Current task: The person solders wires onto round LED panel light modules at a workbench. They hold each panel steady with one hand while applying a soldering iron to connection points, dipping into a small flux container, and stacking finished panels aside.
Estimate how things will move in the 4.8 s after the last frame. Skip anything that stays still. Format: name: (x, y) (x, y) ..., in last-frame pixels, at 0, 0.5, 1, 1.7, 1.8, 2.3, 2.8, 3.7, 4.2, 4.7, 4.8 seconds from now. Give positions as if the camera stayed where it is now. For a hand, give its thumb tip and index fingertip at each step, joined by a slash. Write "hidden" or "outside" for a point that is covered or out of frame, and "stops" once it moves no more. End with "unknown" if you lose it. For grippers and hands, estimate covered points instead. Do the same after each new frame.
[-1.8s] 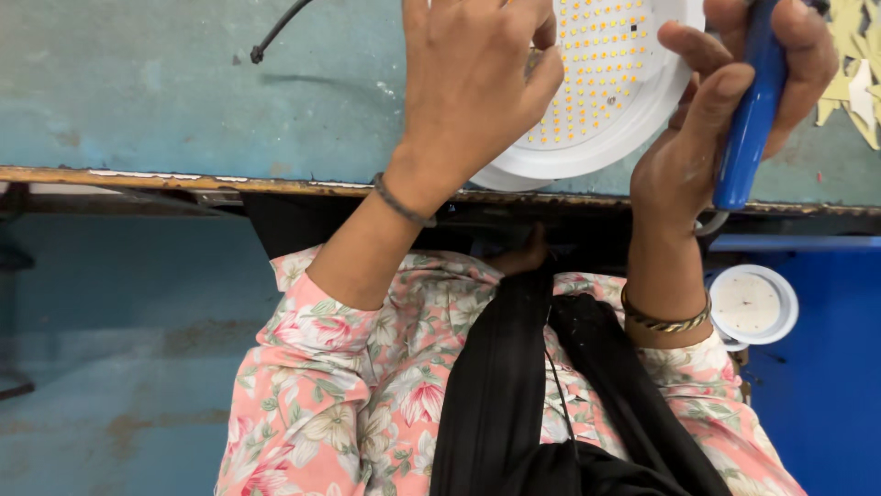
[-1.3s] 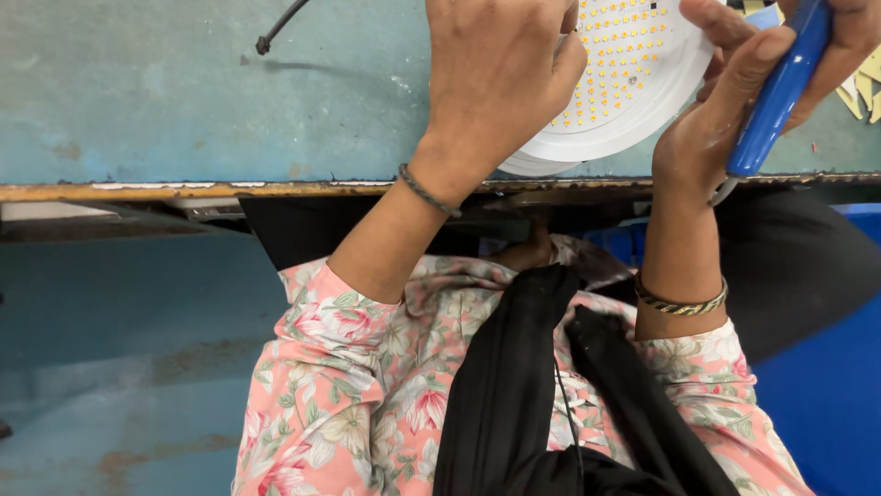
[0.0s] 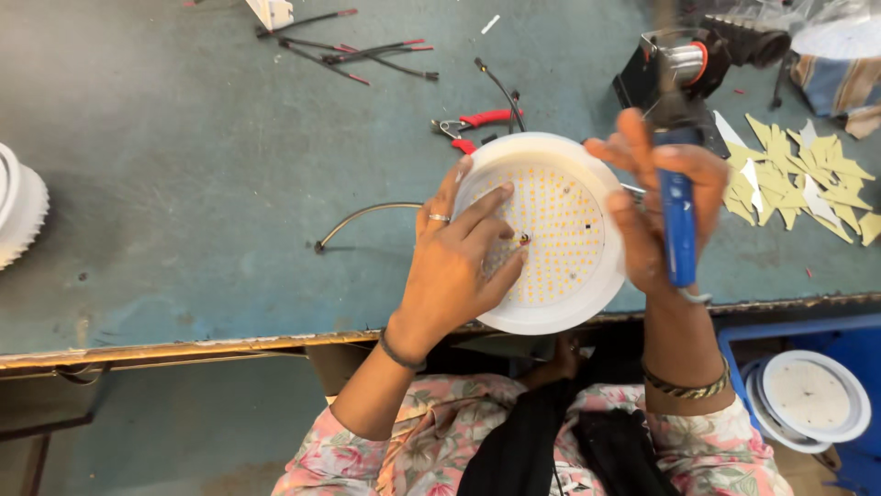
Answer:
round white LED panel light: (534, 233) (540, 241) (552, 251) (542, 229) (536, 229) (540, 236) (542, 240) (524, 256) (549, 252) (565, 250) (565, 249)
blue-handled soldering iron: (674, 158) (672, 185) (705, 251) (669, 186) (667, 208) (681, 236) (675, 243) (830, 204) (779, 198) (768, 197) (729, 187)
small blue flux container: hidden (716, 178) (716, 178) (716, 178) (716, 178) (716, 178) (716, 178) (716, 178) (729, 196) (644, 249) (622, 244)
left hand: (519, 252)/(503, 238) (534, 269)/(509, 242) (541, 275)/(523, 241) (536, 258)/(527, 218) (544, 262)/(532, 224) (520, 246)/(517, 237) (529, 255)/(527, 248) (523, 264)/(515, 256) (543, 258)/(535, 253) (569, 266)/(564, 261) (573, 266)/(567, 263)
right hand: (617, 201)/(667, 155) (613, 244)/(666, 208) (611, 291)/(701, 270) (601, 244)/(665, 199) (594, 258)/(661, 221) (588, 277)/(667, 253) (584, 283)/(661, 264) (696, 216)/(815, 190) (690, 211)/(775, 170) (649, 315)/(752, 228) (634, 301)/(707, 223)

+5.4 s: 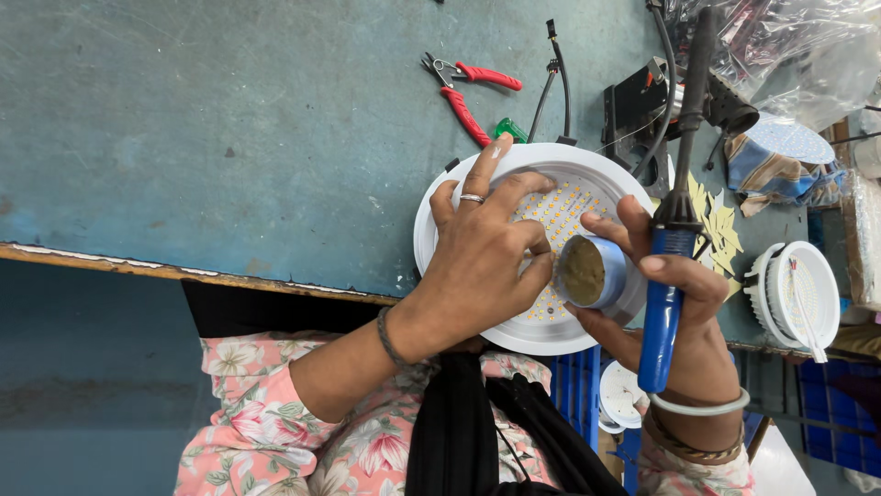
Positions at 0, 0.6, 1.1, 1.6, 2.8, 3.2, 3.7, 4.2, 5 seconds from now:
round white LED panel light: (534, 248) (535, 249) (533, 249) (532, 249) (526, 255) (526, 255) (512, 259) (528, 254) (528, 249)
blue-handled soldering iron: (674, 231) (668, 235) (672, 236) (690, 242) (693, 244) (685, 249) (726, 276) (683, 270) (678, 261)
small blue flux container: (591, 271) (587, 275) (589, 275) (604, 277) (633, 235) (631, 232) (647, 236) stops
left hand: (538, 260)/(532, 260) (541, 258)/(534, 262) (539, 257)/(532, 261) (537, 258)/(530, 261) (522, 270)/(516, 267) (520, 269)/(516, 265) (511, 272)/(506, 265) (513, 265)/(508, 261) (506, 260)/(503, 258)
right hand: (570, 309)/(651, 266) (566, 315)/(644, 267) (568, 314)/(647, 266) (577, 319)/(666, 273) (607, 243)/(684, 237) (606, 252)/(673, 243) (634, 262)/(723, 268) (572, 295)/(665, 295) (573, 289)/(655, 288)

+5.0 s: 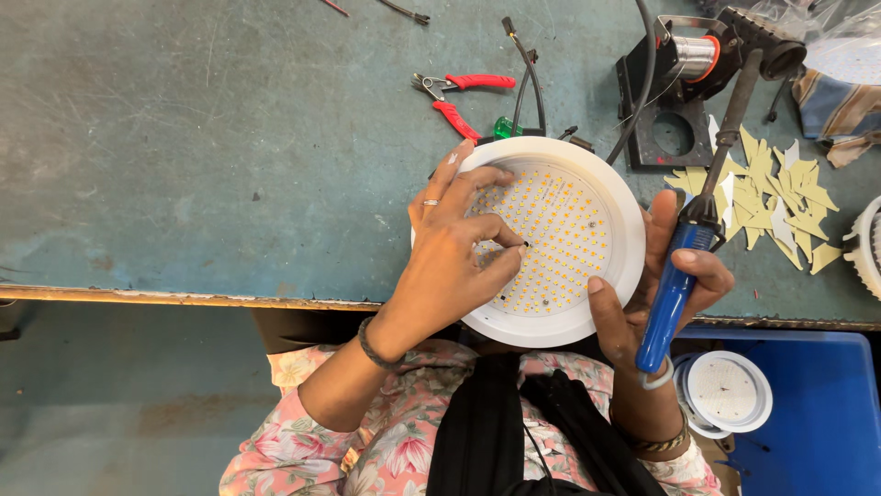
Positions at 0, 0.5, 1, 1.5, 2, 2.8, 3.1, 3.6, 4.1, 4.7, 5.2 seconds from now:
blue-handled soldering iron: (695, 231) (720, 236) (818, 325) (718, 300) (697, 298) (719, 295) (722, 292) (692, 287) (685, 287) (706, 246) (753, 208)
left hand: (513, 255)/(509, 253) (521, 253)/(518, 253) (532, 243)/(525, 248) (541, 241)/(533, 241) (537, 239)/(530, 244) (536, 237)/(527, 239) (529, 239)/(524, 242) (529, 235)/(526, 235) (527, 241)/(523, 239) stops
right hand: (588, 276)/(669, 265) (649, 279)/(719, 260) (834, 333)/outside (719, 289)/(788, 278) (692, 290)/(700, 279) (728, 283)/(763, 273) (730, 280)/(742, 275) (683, 273)/(687, 262) (663, 267)/(668, 262) (716, 231)/(705, 225) (772, 208)/(758, 193)

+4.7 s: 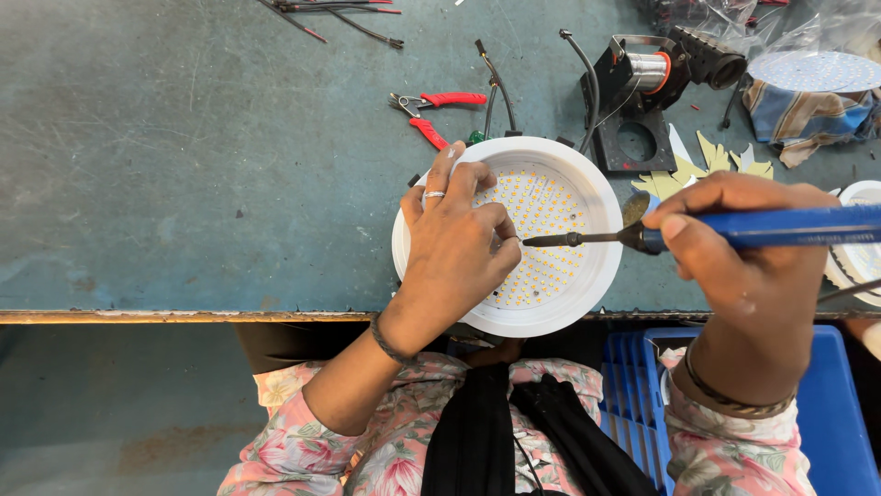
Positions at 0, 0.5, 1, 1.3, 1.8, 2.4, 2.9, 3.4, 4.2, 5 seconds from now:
round white LED panel light: (508, 237) (510, 238) (510, 240) (511, 239) (515, 245) (509, 237) (494, 231) (478, 220) (485, 233) (476, 230)
blue-handled soldering iron: (669, 236) (707, 197) (636, 159) (640, 157) (666, 177) (661, 238) (713, 178) (671, 188) (591, 184) (587, 181)
left hand: (507, 244)/(503, 243) (503, 249)/(502, 243) (481, 261)/(498, 234) (481, 260)/(497, 239) (488, 276)/(500, 256) (461, 281)/(426, 224) (433, 187)/(481, 162) (474, 161)/(514, 168) (452, 251)/(474, 241) (447, 250)/(478, 231)
right hand: (676, 220)/(667, 216) (723, 196)/(710, 184) (588, 234)/(639, 176) (591, 237)/(649, 177) (594, 246)/(673, 196) (577, 274)/(656, 254) (600, 232)/(703, 200) (567, 244)/(654, 196) (544, 252)/(588, 204) (536, 246)/(582, 202)

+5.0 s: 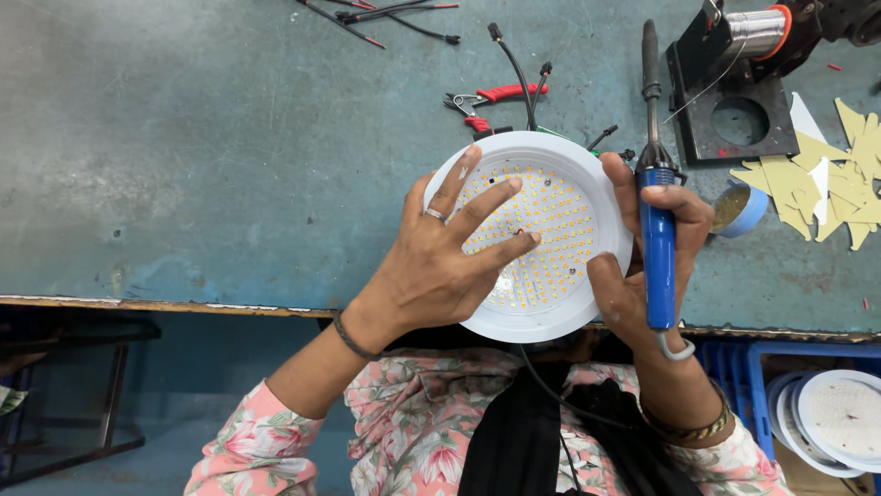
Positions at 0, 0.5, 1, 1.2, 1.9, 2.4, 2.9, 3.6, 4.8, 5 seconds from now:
round white LED panel light: (527, 237) (523, 230) (522, 230) (525, 233) (529, 241) (538, 238) (533, 240) (533, 239) (546, 211) (548, 221)
blue-handled soldering iron: (657, 182) (658, 177) (658, 195) (663, 203) (671, 222) (686, 244) (679, 257) (871, 247) outside outside
small blue flux container: (739, 211) (739, 211) (739, 211) (739, 211) (739, 211) (739, 211) (739, 211) (739, 211) (832, 210) (757, 254)
left hand: (498, 257)/(528, 239) (504, 263)/(507, 227) (505, 255)/(510, 248) (515, 256)/(510, 250) (514, 256)/(499, 259) (521, 247)/(504, 249) (513, 254)/(502, 257) (513, 254)/(500, 257) (524, 225)/(509, 226) (532, 229)/(517, 229)
right hand: (596, 253)/(647, 208) (592, 249)/(649, 206) (595, 259)/(646, 222) (599, 264)/(650, 232) (600, 273)/(656, 252) (599, 283)/(668, 270) (589, 288)/(660, 281) (720, 250)/(838, 250) (777, 240)/(855, 196) (709, 299)/(846, 224)

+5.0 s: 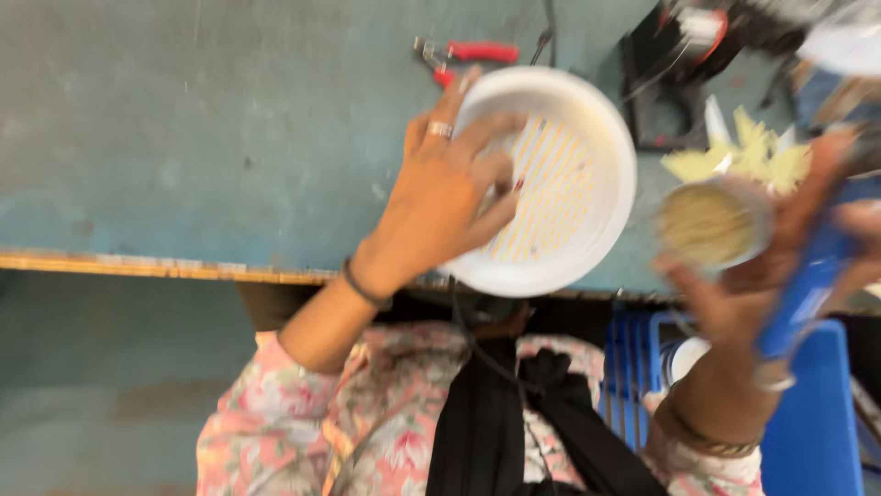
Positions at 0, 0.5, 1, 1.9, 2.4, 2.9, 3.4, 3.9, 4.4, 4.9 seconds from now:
blue-handled soldering iron: (830, 248) (657, 158) (631, 149) (635, 156) (649, 159) (627, 164) (614, 165) (645, 183) (871, 199) (731, 198)
small blue flux container: (712, 225) (583, 196) (564, 187) (566, 194) (576, 195) (570, 197) (565, 197) (586, 207) (748, 188) (661, 200)
left hand: (510, 190)/(495, 189) (521, 198)/(510, 187) (521, 197)/(517, 181) (517, 195)/(515, 180) (518, 197)/(513, 179) (517, 190)/(520, 177) (522, 192)/(525, 179) (524, 188)/(520, 174) (510, 200)/(498, 200) (506, 199)/(495, 202)
right hand: (666, 265)/(787, 199) (561, 237)/(633, 184) (554, 222)/(607, 171) (555, 234)/(608, 179) (562, 235)/(616, 179) (567, 237)/(607, 185) (568, 236)/(592, 187) (583, 247)/(623, 198) (692, 216)/(845, 211) (632, 212)/(711, 199)

